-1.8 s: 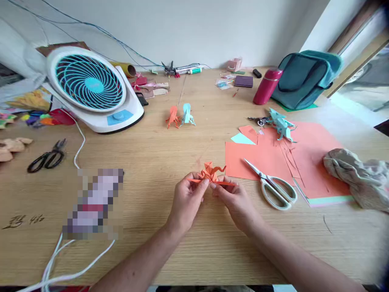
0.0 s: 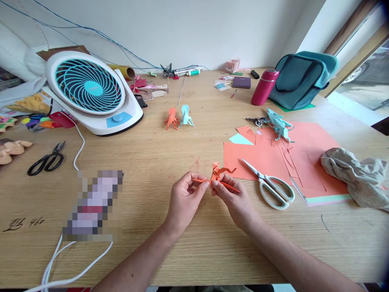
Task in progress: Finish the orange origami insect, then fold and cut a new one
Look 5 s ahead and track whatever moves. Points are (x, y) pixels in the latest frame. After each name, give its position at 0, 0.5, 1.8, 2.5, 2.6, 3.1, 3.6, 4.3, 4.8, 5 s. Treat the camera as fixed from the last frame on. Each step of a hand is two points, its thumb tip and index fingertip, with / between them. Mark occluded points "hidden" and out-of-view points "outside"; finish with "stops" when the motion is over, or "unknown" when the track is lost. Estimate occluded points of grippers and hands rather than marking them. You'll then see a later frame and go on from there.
orange origami insect: (216, 174) (214, 175) (219, 175) (225, 172) (225, 172) (211, 175) (206, 174) stops
left hand: (208, 181)/(205, 184) (210, 183)/(205, 177) (211, 182)/(209, 187) (194, 170)/(191, 176) (195, 170)/(195, 178) (205, 179)/(203, 185) (207, 179)/(202, 183) (209, 180)/(209, 184) stops
right hand: (211, 181)/(213, 187) (212, 182)/(212, 188) (211, 183)/(213, 188) (217, 177)/(219, 187) (218, 177)/(221, 187) (209, 184)/(208, 192) (210, 184)/(209, 182) (210, 185)/(213, 186) stops

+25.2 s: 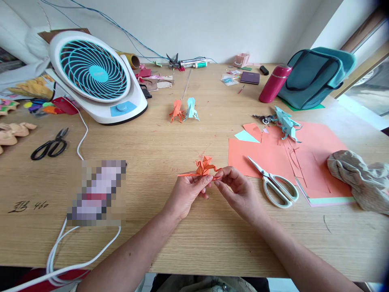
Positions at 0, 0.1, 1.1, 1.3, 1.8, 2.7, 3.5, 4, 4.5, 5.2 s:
right hand: (216, 181)/(216, 180) (215, 180)/(216, 180) (219, 179)/(218, 181) (218, 180)/(218, 182) (219, 178)/(219, 180) (220, 183)/(221, 186) (221, 183)/(220, 186) (221, 183)/(219, 186) (223, 185)/(216, 185) (220, 186)/(215, 185)

